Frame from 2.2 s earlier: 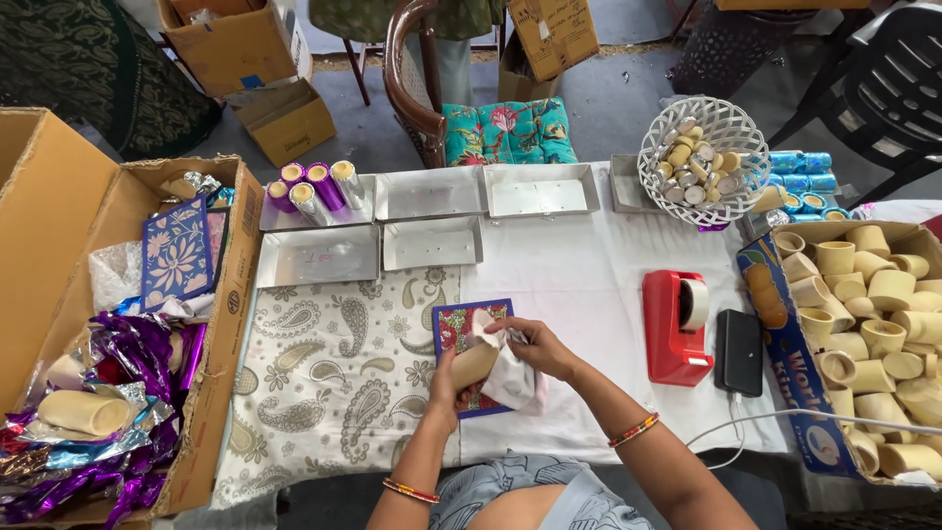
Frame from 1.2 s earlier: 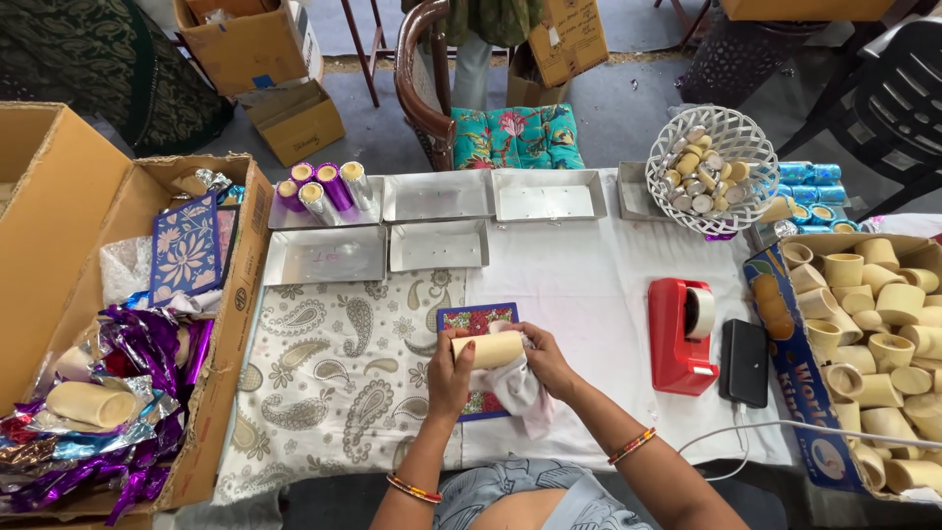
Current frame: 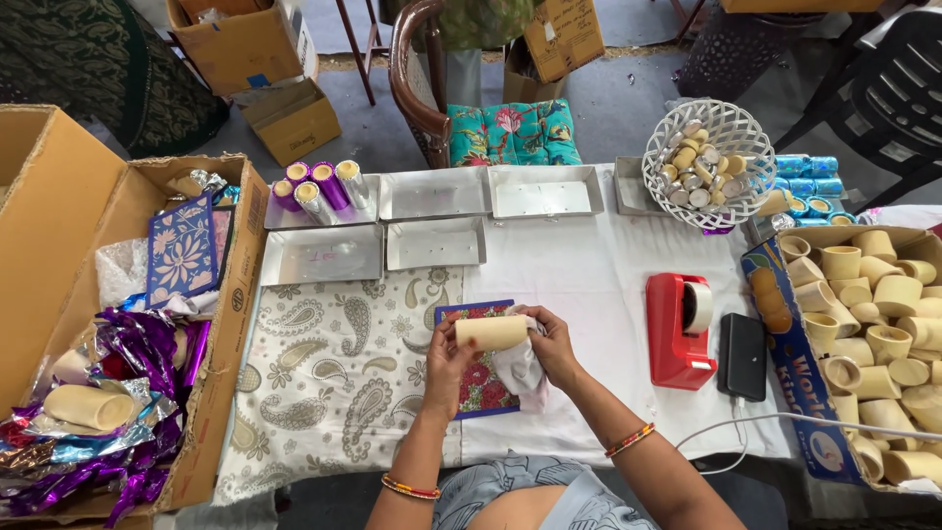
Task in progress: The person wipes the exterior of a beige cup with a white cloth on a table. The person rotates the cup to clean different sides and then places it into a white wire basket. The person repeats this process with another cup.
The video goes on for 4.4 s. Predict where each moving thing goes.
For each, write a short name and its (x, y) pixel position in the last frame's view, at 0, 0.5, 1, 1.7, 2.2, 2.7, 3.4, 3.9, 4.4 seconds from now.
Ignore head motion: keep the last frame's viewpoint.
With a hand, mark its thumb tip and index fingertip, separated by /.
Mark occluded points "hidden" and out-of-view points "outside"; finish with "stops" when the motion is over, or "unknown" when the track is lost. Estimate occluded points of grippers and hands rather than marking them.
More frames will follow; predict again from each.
beige cylindrical cup: (490, 333) (481, 353) (479, 346) (482, 344) (492, 337) (484, 341) (487, 364) (483, 366) (475, 357)
white cloth: (521, 371) (510, 368) (515, 376) (515, 373) (516, 372) (514, 361) (494, 332) (496, 347) (480, 352)
left hand: (481, 344)/(462, 312) (460, 337)/(465, 337) (463, 338)/(461, 334) (477, 342)/(465, 333) (503, 355)/(472, 332) (495, 353)/(469, 325) (475, 338)/(492, 332) (481, 339)/(491, 328) (465, 321)/(469, 314)
right hand: (518, 330)/(516, 318) (507, 339)/(504, 329) (512, 335)/(506, 323) (512, 334)/(507, 322) (527, 331)/(513, 311) (515, 330)/(509, 312) (483, 350)/(477, 325) (489, 359)/(490, 323) (481, 339)/(489, 302)

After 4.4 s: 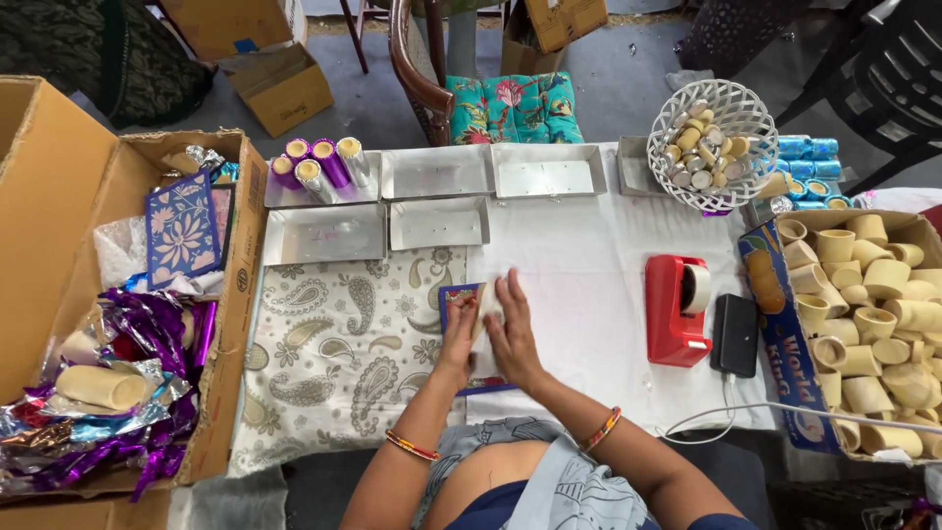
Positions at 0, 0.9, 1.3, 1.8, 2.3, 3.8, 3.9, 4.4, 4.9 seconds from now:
beige cylindrical cup: (480, 336) (466, 350) (448, 341) (452, 341) (464, 335) (457, 339) (462, 328) (467, 322) (469, 286)
white cloth: (487, 331) (496, 282) (455, 311) (442, 308) (461, 299) (455, 292) (467, 320) (468, 310) (471, 302)
left hand: (470, 300)/(474, 292) (455, 329)/(474, 337) (438, 314)/(458, 313) (441, 321)/(463, 326) (451, 312)/(471, 307) (448, 292)/(482, 295) (454, 294)/(484, 294) (461, 284)/(490, 290) (451, 276)/(485, 295)
right hand: (488, 318)/(496, 281) (486, 274)/(485, 259) (464, 329)/(462, 310) (435, 328)/(435, 307) (452, 318)/(452, 294) (444, 321)/(446, 292) (460, 290)/(465, 262) (465, 307)/(461, 278) (455, 322)/(448, 300)

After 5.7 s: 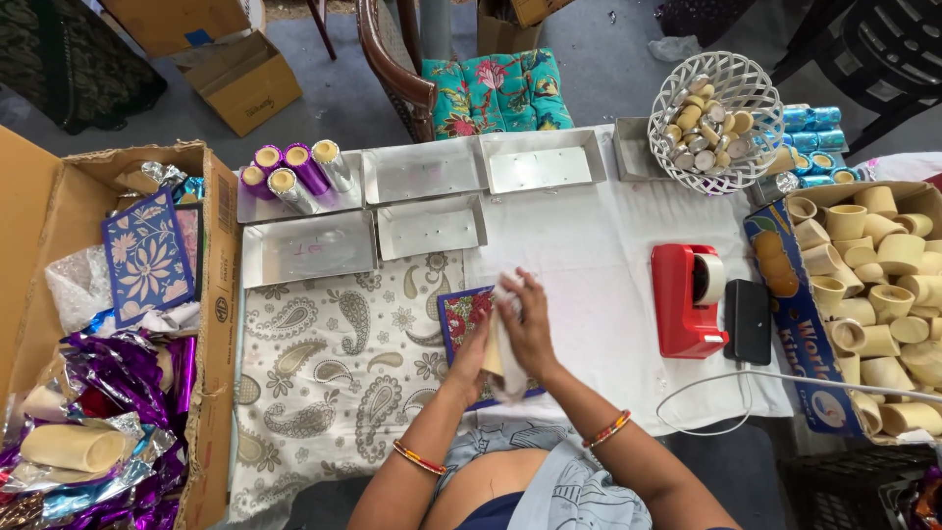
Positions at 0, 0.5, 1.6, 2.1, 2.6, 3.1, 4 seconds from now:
beige cylindrical cup: (495, 344) (454, 336) (478, 330) (493, 348) (470, 318) (475, 301) (489, 343)
white cloth: (511, 350) (517, 345) (504, 310) (502, 296) (483, 330) (462, 346) (489, 307)
left hand: (482, 315)/(502, 315) (455, 320)/(460, 331) (466, 312)/(462, 309) (482, 324)/(496, 325) (457, 307)/(481, 316) (468, 306)/(498, 300) (468, 308)/(490, 304)
right hand: (499, 305)/(500, 281) (526, 308)/(529, 296) (505, 291)/(509, 275) (497, 305)/(494, 282) (483, 336)/(475, 313) (464, 356)/(464, 323) (476, 307)/(477, 293)

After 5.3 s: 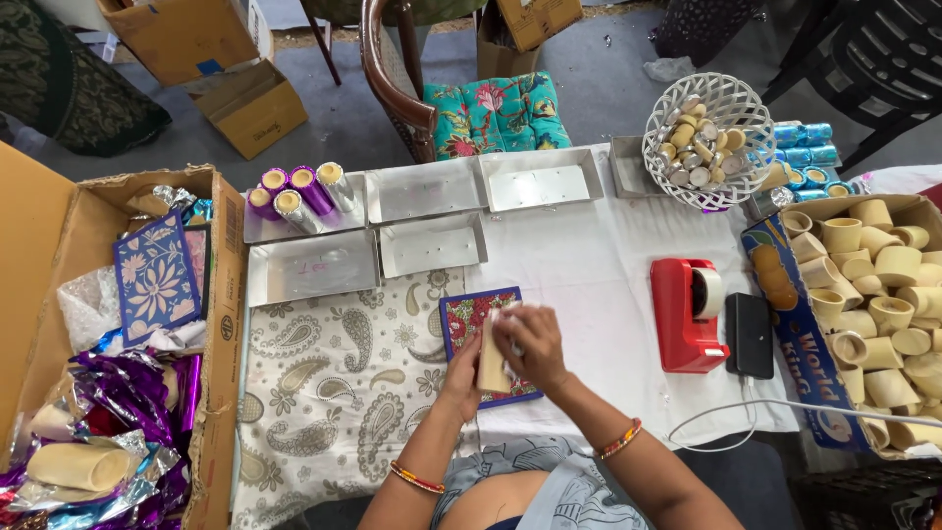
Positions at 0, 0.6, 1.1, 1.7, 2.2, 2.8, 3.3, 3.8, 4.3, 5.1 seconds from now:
white cloth: (502, 319) (504, 323) (501, 320) (503, 318) (494, 325) (501, 319) (488, 345) (480, 362) (486, 369) (503, 337)
left hand: (478, 334)/(494, 329) (478, 334)/(500, 338) (484, 338)/(503, 341) (485, 335)/(502, 338) (475, 337)/(496, 344) (479, 334)/(500, 334) (473, 331)/(502, 342) (473, 331)/(503, 351) (472, 333)/(504, 349) (481, 338)/(509, 346)
right hand: (495, 328)/(499, 320) (495, 338)/(499, 328) (495, 328)/(499, 320) (502, 325)/(506, 317) (486, 343)/(490, 335) (491, 338)/(498, 329) (477, 371)/(482, 356) (471, 397)/(477, 381) (468, 406)/(474, 386) (480, 381)/(488, 368)

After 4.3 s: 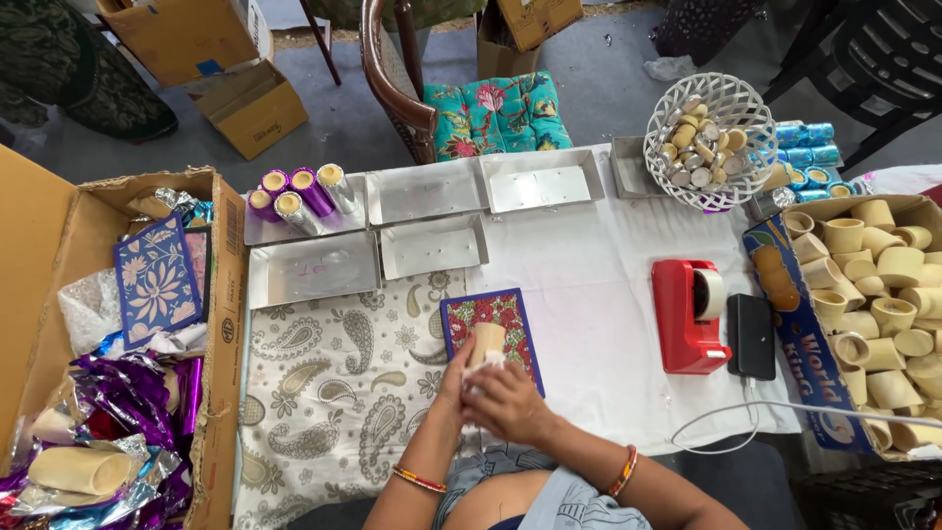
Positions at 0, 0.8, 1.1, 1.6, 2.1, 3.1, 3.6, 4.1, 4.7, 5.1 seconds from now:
beige cylindrical cup: (487, 349) (486, 363) (485, 363) (488, 366) (488, 361) (487, 345) (481, 349) (480, 355) (486, 342) (486, 368)
white cloth: (483, 371) (499, 339) (501, 337) (496, 324) (496, 320) (472, 374) (475, 374) (491, 335) (486, 351) (496, 326)
left hand: (469, 335)/(501, 350) (478, 340)/(506, 347) (475, 337)/(498, 336) (471, 332)/(497, 338) (471, 335)/(495, 337) (466, 330)/(501, 344) (464, 334)/(496, 346) (468, 335)/(490, 335) (468, 334)/(489, 334) (469, 338)/(494, 342)
right hand: (465, 408)/(471, 389) (476, 384)/(485, 370) (482, 362)/(489, 354) (489, 341)/(492, 332) (490, 334)/(494, 326) (460, 400)/(466, 390) (462, 398)/(469, 390) (475, 360)/(483, 355) (475, 374)/(481, 367) (486, 345)/(493, 336)

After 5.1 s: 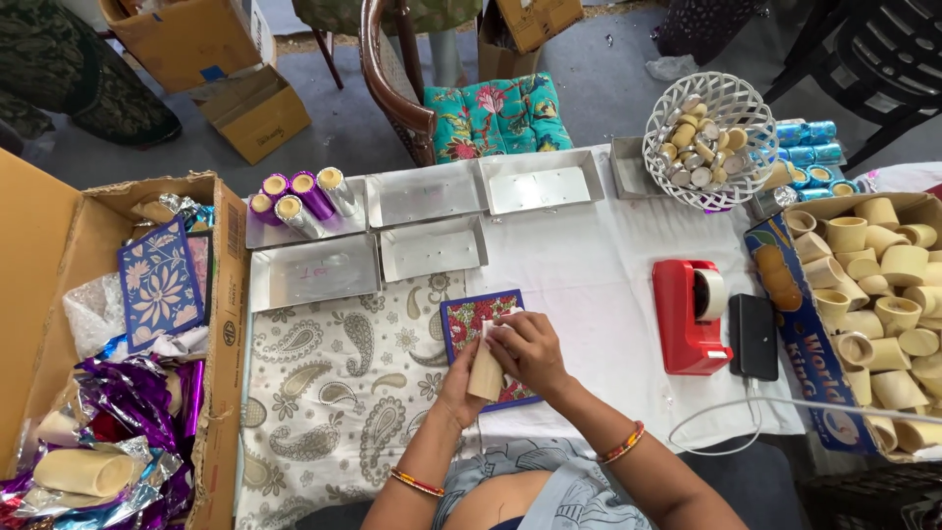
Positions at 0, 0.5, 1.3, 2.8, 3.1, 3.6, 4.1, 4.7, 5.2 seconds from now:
beige cylindrical cup: (487, 368) (488, 367) (491, 356) (482, 368) (482, 378) (492, 365) (469, 392) (488, 368) (466, 365)
white cloth: (496, 325) (495, 322) (516, 361) (516, 348) (526, 372) (542, 369) (512, 402) (520, 404) (496, 350)
left hand: (470, 337)/(495, 342) (472, 337)/(498, 345) (504, 375)/(487, 334) (493, 358)/(477, 341) (493, 367)/(485, 359) (501, 386)/(496, 350) (480, 378)/(476, 375) (497, 389)/(488, 352) (448, 333)/(459, 353)
right hand: (486, 344)/(493, 336) (493, 333)/(498, 331) (501, 328)/(504, 321) (506, 338)/(493, 324) (505, 357)/(494, 342) (512, 359)/(501, 343) (505, 376)/(488, 362) (505, 365)/(495, 363) (484, 377)/(474, 371)

